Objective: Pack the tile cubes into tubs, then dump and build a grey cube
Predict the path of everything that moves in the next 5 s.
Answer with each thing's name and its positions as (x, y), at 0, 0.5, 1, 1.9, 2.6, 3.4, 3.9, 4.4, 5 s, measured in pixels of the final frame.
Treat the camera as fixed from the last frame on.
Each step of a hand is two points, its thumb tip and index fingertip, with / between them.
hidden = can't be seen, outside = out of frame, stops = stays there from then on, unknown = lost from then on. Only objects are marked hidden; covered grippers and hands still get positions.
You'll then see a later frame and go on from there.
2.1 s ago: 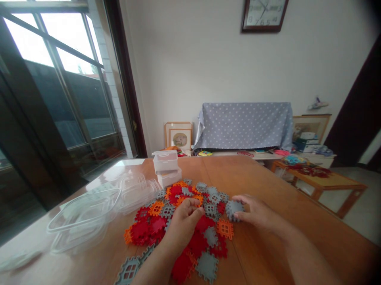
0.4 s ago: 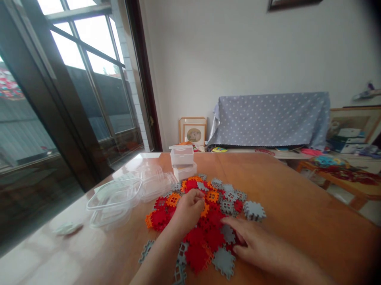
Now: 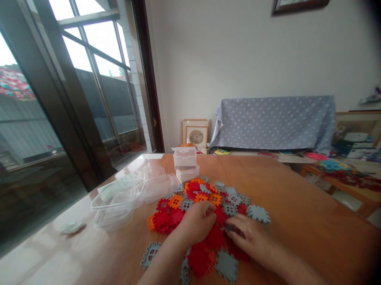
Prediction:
solid grey tile: (231, 229) (227, 215) (230, 215) (261, 208) (260, 212) (264, 209) (264, 209) (264, 209) hidden
solid grey tile: (226, 265) (226, 265) (226, 265) (226, 265) (226, 265) (226, 253) (232, 221) (232, 217) (262, 205)
left hand: (213, 216)/(218, 216) (217, 215)/(221, 210) (227, 214)/(222, 214) (224, 208)/(222, 209) (222, 205)/(220, 207) (220, 204)/(217, 205) (230, 213)/(229, 216) (227, 214)/(224, 215) (227, 213)/(225, 214)
right hand: (232, 233)/(226, 232) (236, 211)/(235, 223) (236, 228)/(231, 204) (266, 217)/(260, 202) (262, 214)/(257, 203) (236, 263)/(236, 266) (238, 217)/(232, 220) (239, 230)/(231, 205) (269, 214)/(262, 201)

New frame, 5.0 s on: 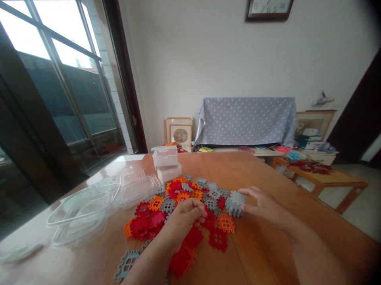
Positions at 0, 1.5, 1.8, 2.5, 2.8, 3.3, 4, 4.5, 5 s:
solid grey tile: (186, 187) (186, 187) (186, 187) (186, 187) (186, 187) (197, 198) (204, 201) (226, 193) (235, 199)
left hand: (204, 209)/(203, 211) (172, 201)/(177, 198) (176, 208)/(180, 202) (181, 208)/(182, 195) (173, 197)/(173, 189) (187, 202)/(188, 198) (197, 203)/(193, 199) (202, 206)/(200, 203) (206, 211)/(204, 209)
right hand: (243, 205)/(238, 194) (195, 254)/(192, 211) (192, 232)/(191, 207) (193, 218)/(194, 200) (195, 218)/(193, 201) (205, 200)/(199, 195) (204, 212)/(205, 189) (229, 201)/(226, 189) (242, 206)/(236, 201)

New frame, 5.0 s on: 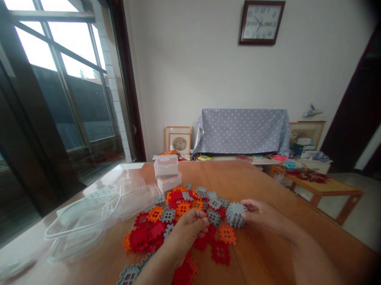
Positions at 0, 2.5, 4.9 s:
solid grey tile: (236, 209) (236, 209) (232, 198)
stack of grey tiles: (236, 215) (237, 216) (232, 204)
left hand: (208, 220)/(206, 219) (230, 197)/(244, 206) unknown
right hand: (243, 216)/(237, 210) (233, 202)/(230, 199) (248, 189)/(237, 190)

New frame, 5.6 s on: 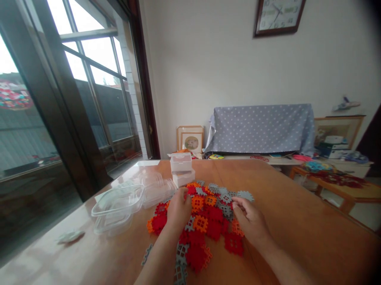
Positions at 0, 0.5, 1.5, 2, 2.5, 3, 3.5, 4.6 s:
solid grey tile: (223, 191) (223, 191) (223, 191) hidden hidden hidden (209, 196) (215, 203)
left hand: (189, 197)/(190, 193) (205, 211)/(202, 203) (176, 196)/(172, 193) (186, 200)/(184, 201) (196, 206)/(193, 200) (198, 210)/(196, 201) (197, 192)/(199, 201) (211, 207)/(205, 196)
right hand: (234, 207)/(231, 200) (218, 214)/(215, 205) (221, 203)/(218, 199) unknown

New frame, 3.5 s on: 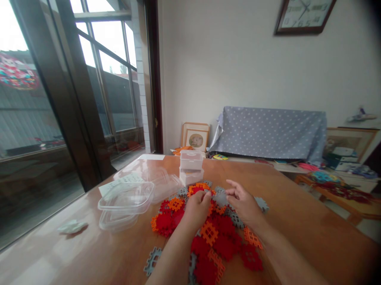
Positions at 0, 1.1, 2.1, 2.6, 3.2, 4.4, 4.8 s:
solid grey tile: (221, 198) (230, 207) (260, 198) (259, 200) stops
left hand: (211, 194)/(212, 202) (227, 211)/(218, 198) (227, 206)/(223, 207) (228, 206)/(224, 208) (223, 201)/(218, 203) (222, 212)/(217, 197) (223, 211)/(218, 199)
right hand: (228, 196)/(226, 182) (237, 216)/(234, 196) (266, 204)/(264, 195) (265, 205)/(262, 195) (270, 195)/(265, 191) (218, 221)/(217, 203) (218, 221)/(217, 205)

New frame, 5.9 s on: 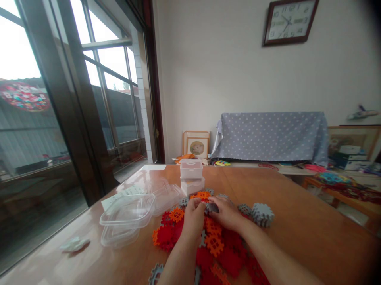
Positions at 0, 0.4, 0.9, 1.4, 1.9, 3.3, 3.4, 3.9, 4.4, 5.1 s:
solid grey tile: (212, 207) (217, 208) (237, 207) (267, 204) (264, 207) stops
orange window tile: hidden hidden hidden hidden hidden (219, 220) (218, 219) (210, 206) (216, 211) (226, 221)
left hand: (206, 204)/(203, 200) (215, 208)/(213, 206) (227, 212)/(223, 209) (220, 207)/(217, 209) (215, 205)/(212, 207) (215, 226)/(216, 227) (212, 222)/(213, 225) (213, 214)/(209, 207) unknown
right hand: (213, 213)/(208, 201) (217, 215)/(214, 196) (242, 215)/(240, 198) (273, 210)/(270, 199) (270, 211)/(267, 200) (235, 242)/(227, 221) (235, 241)/(227, 220) (233, 237)/(225, 218) (235, 228)/(227, 214) (231, 233)/(228, 210)

